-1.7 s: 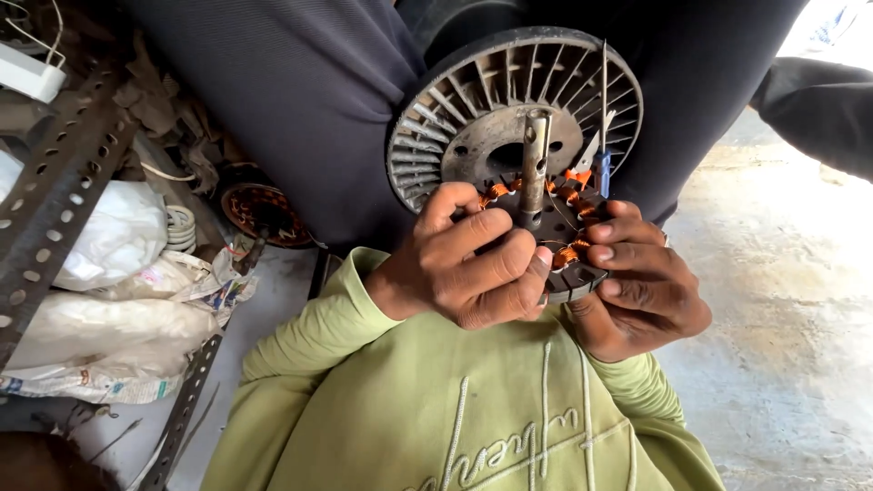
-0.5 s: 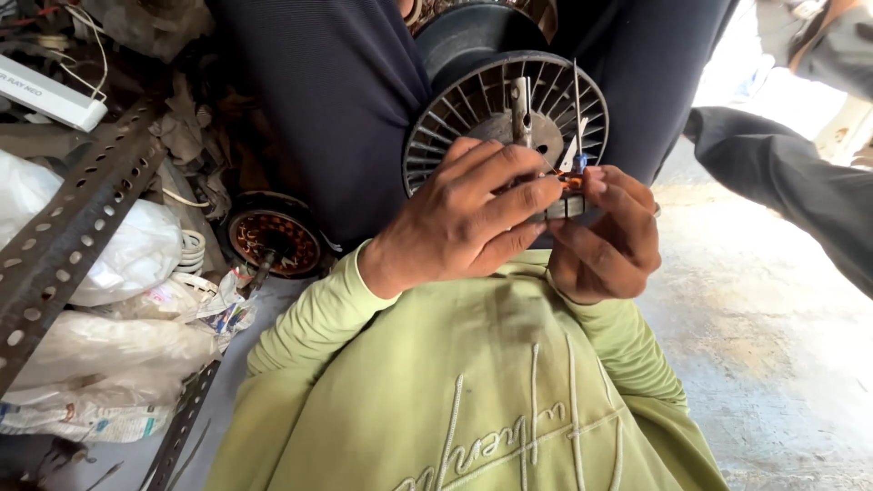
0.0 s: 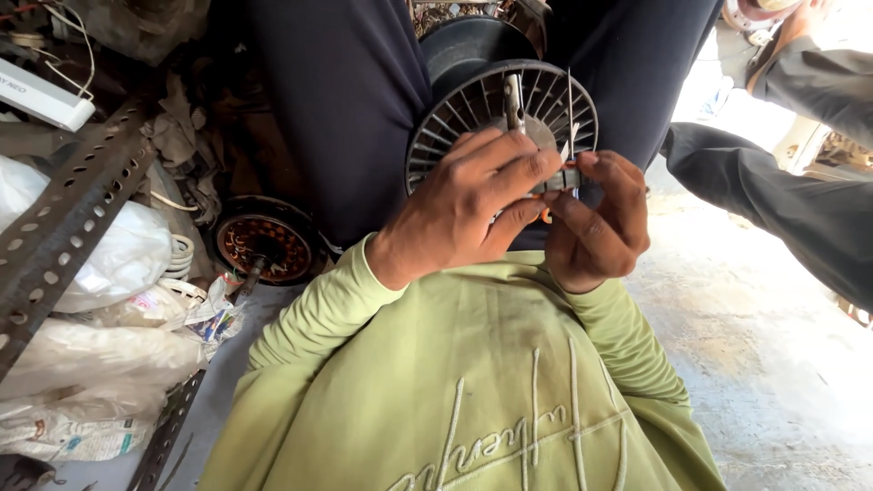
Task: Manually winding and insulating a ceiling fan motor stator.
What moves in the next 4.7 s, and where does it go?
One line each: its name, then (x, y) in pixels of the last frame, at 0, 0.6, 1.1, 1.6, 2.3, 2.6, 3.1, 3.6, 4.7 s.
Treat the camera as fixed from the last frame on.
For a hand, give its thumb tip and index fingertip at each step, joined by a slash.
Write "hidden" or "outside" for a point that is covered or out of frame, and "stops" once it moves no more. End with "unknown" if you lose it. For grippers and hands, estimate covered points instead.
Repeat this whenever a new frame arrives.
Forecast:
fan stator with copper coils and shaft: (524, 177) (522, 214) (525, 209) (525, 195) (541, 192) (546, 175) stops
orange-handled scissors: (563, 160) (563, 160) (563, 160) (563, 160) (563, 160) (544, 175) (546, 161) (549, 166) (565, 188)
left hand: (546, 208)/(560, 158) (545, 250)/(538, 222) (538, 238)/(541, 216) (524, 216)/(503, 179) (536, 211)/(526, 186) (492, 241)/(472, 232) (491, 222)/(487, 208) (489, 211)/(498, 199) (534, 262)/(551, 263)
right hand: (549, 193)/(554, 194) (556, 238)/(598, 213) (550, 226)/(589, 206) (548, 206)/(581, 168) (540, 209)/(556, 175) (545, 223)/(562, 216) (530, 204)/(571, 178) (565, 215)/(580, 177) (557, 250)/(574, 218)

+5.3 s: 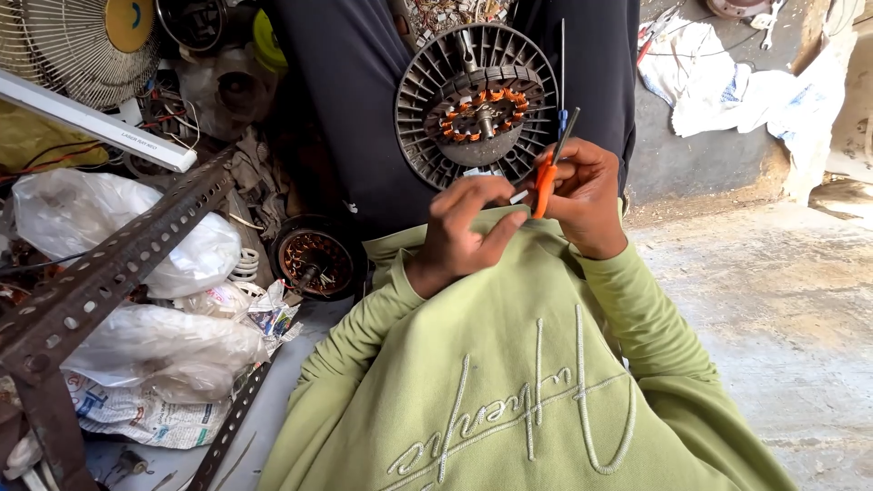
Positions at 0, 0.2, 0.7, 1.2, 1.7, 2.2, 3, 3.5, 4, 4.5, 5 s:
orange-handled scissors: (550, 166) (542, 176) (538, 186) (530, 227) (536, 224) (546, 223) (549, 224) (547, 221) (595, 158) (576, 140) (556, 144)
small white insulation strip: (518, 196) (517, 199) (508, 191) (498, 182) (497, 178) (500, 178) (501, 178) (493, 178) (495, 189) (497, 181) (510, 174)
left hand: (520, 212)/(507, 194) (513, 202)/(511, 189) (508, 211)/(507, 203) (496, 188)/(497, 197) (497, 187)/(502, 188) (496, 185)/(495, 199) (496, 186)/(496, 211) (491, 190)/(494, 212) (485, 190)/(493, 208) (491, 181)/(491, 182) (500, 173)/(501, 167)
right hand: (528, 196)/(541, 161) (525, 197)/(541, 167) (520, 213)/(533, 181) (536, 272)/(512, 219) (542, 264)/(525, 212) (561, 259)/(536, 217) (563, 255)/(547, 219) (562, 248)/(550, 210) (565, 205)/(562, 173) (566, 148)/(577, 130) (511, 187)/(515, 163)

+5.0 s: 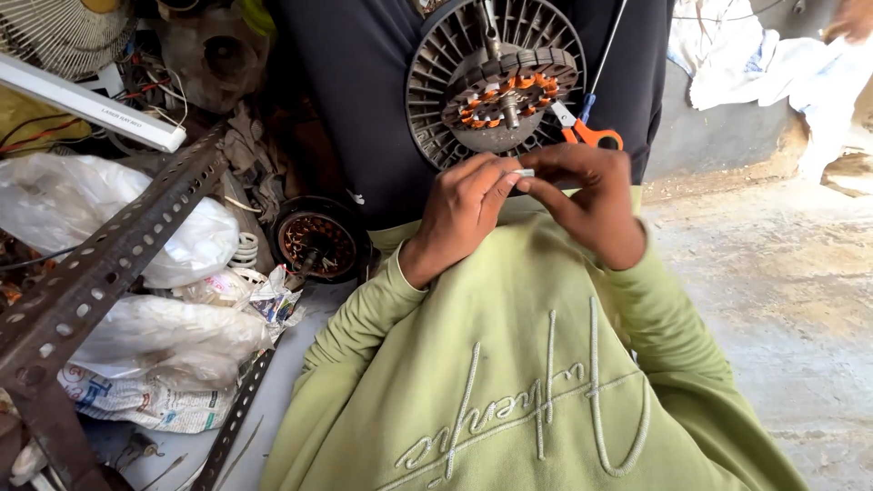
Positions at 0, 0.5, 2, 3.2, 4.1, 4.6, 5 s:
fan stator with copper coils and shaft: (506, 89) (502, 92) (478, 91) stops
small white insulation strip: (524, 173) (553, 154) (504, 118) (488, 111) hidden hidden hidden
left hand: (514, 173)/(515, 166) (487, 149)/(492, 134) (484, 121)/(475, 95) (483, 114)/(481, 80) (498, 138)/(494, 110) (507, 140)/(495, 112) (510, 134)/(495, 118)
right hand: (524, 187)/(529, 161) (551, 158)/(561, 149) (515, 123)/(517, 115) (511, 115)/(494, 93) (524, 136)/(561, 137) (526, 140)/(559, 140) (524, 131)/(553, 132)

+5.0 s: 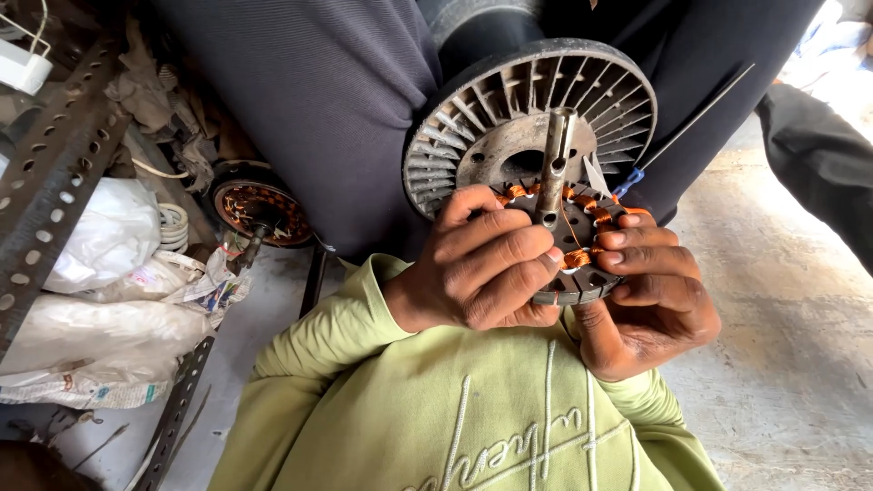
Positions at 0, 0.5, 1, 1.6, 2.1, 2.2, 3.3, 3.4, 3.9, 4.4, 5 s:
fan stator with copper coils and shaft: (548, 239) (550, 240) (555, 260) (566, 266) (561, 257) (555, 250) (563, 247) (564, 248) (571, 249) (569, 245) (568, 242)
blue-handled screwdriver: (655, 158) (655, 158) (655, 158) (659, 173) (729, 191) (750, 197) (732, 356) (725, 369) (789, 392) (798, 362) (792, 372)
left hand: (570, 303)/(551, 256) (574, 309)/(553, 257) (556, 304)/(565, 247) (570, 298)/(566, 267) (568, 323)/(565, 274) (560, 331)/(560, 276) (575, 322)/(571, 272) (577, 323)/(573, 273) (576, 328)/(578, 274) (578, 317)/(580, 270) (582, 313)/(581, 268)
right hand: (587, 295)/(622, 298) (583, 290)/(635, 297) (560, 273)/(587, 290) (672, 225)/(674, 202) (699, 228)/(678, 207) (733, 199)/(721, 190) (703, 320)/(717, 331) (660, 344)/(677, 331) (772, 383)/(726, 356) (839, 356)/(766, 340) (800, 367)/(758, 335)

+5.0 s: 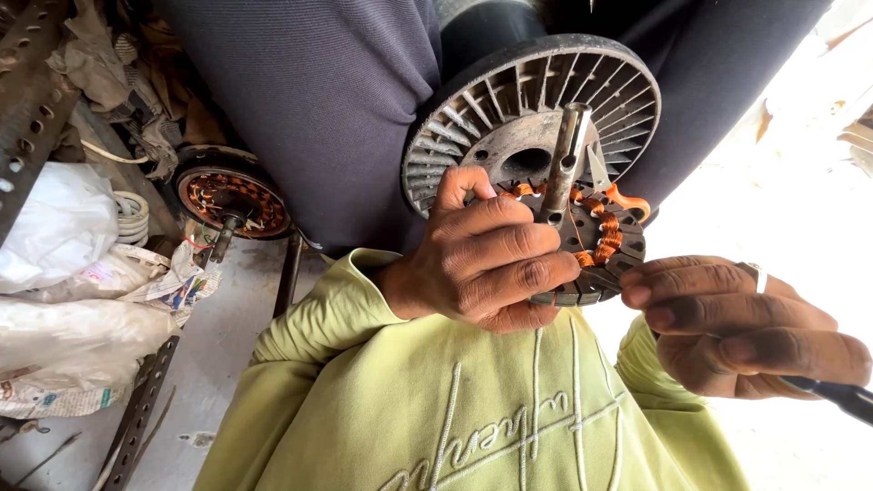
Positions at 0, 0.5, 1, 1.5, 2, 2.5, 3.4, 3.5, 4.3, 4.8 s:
fan stator with copper coils and shaft: (557, 240) (555, 238) (559, 244) (568, 251) (564, 251) (565, 264) stops
blue-handled screwdriver: (777, 378) (747, 412) (794, 368) (799, 348) (763, 411) (748, 378) (611, 141) stops
small white insulation strip: hidden hidden hidden hidden hidden hidden hidden hidden (541, 320) (581, 293)
left hand: (570, 315)/(570, 268) (567, 304)/(580, 268) (567, 312)/(566, 264) (573, 328)/(575, 277) (568, 330)/(574, 278) (563, 327)/(566, 277) (496, 285)/(483, 289) (502, 256)/(490, 252) (544, 329)/(536, 318) (556, 308)/(553, 271)
right hand: (786, 373)/(746, 341) (673, 354)/(682, 337) (803, 350)/(708, 347) (814, 360)/(755, 325) (659, 348)/(692, 351) (734, 234)/(730, 240) (656, 251)/(665, 246) (621, 260)/(626, 258) (540, 314)/(562, 312) (601, 293)/(596, 306)

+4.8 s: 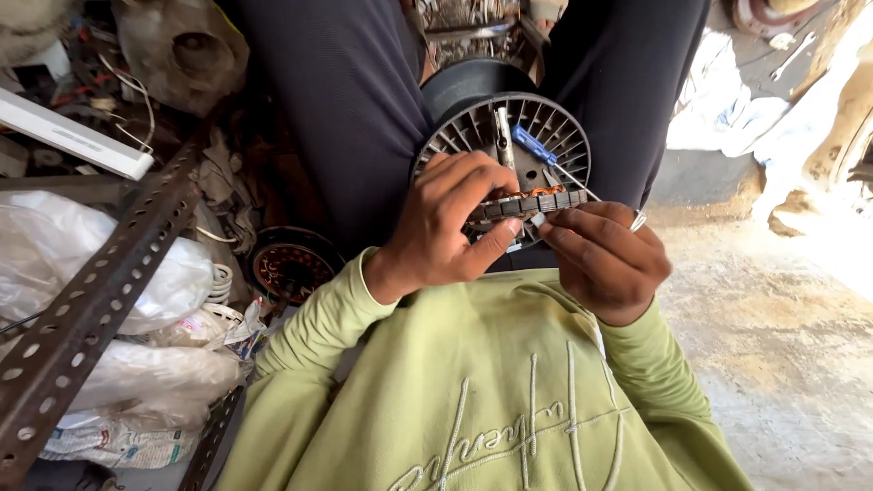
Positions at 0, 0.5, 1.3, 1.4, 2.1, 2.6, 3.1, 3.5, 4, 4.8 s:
fan stator with copper coils and shaft: (522, 205) (524, 202) (523, 200) (523, 200) (525, 204) (521, 194) (523, 197) (524, 197) (524, 207) (519, 184)
orange-handled scissors: (552, 179) (552, 179) (552, 179) (552, 179) (552, 179) (552, 179) (552, 179) (552, 179) (561, 187) (574, 200)
left hand: (517, 220)/(508, 189) (516, 215)/(508, 195) (517, 212)/(506, 196) (518, 212)/(507, 196) (517, 218)/(511, 190) (539, 216)/(519, 180) (523, 207)/(524, 199) (533, 214)/(528, 202) (542, 221)/(532, 179) (489, 234)/(483, 216)
right hand: (554, 222)/(547, 221) (541, 215)/(547, 212) (539, 215)/(538, 208) (539, 216)/(538, 208) (543, 221)/(552, 212) (549, 213)/(567, 190) (556, 228)/(582, 220) (559, 228)/(582, 224) (543, 205)/(557, 205) (579, 228)/(587, 206)

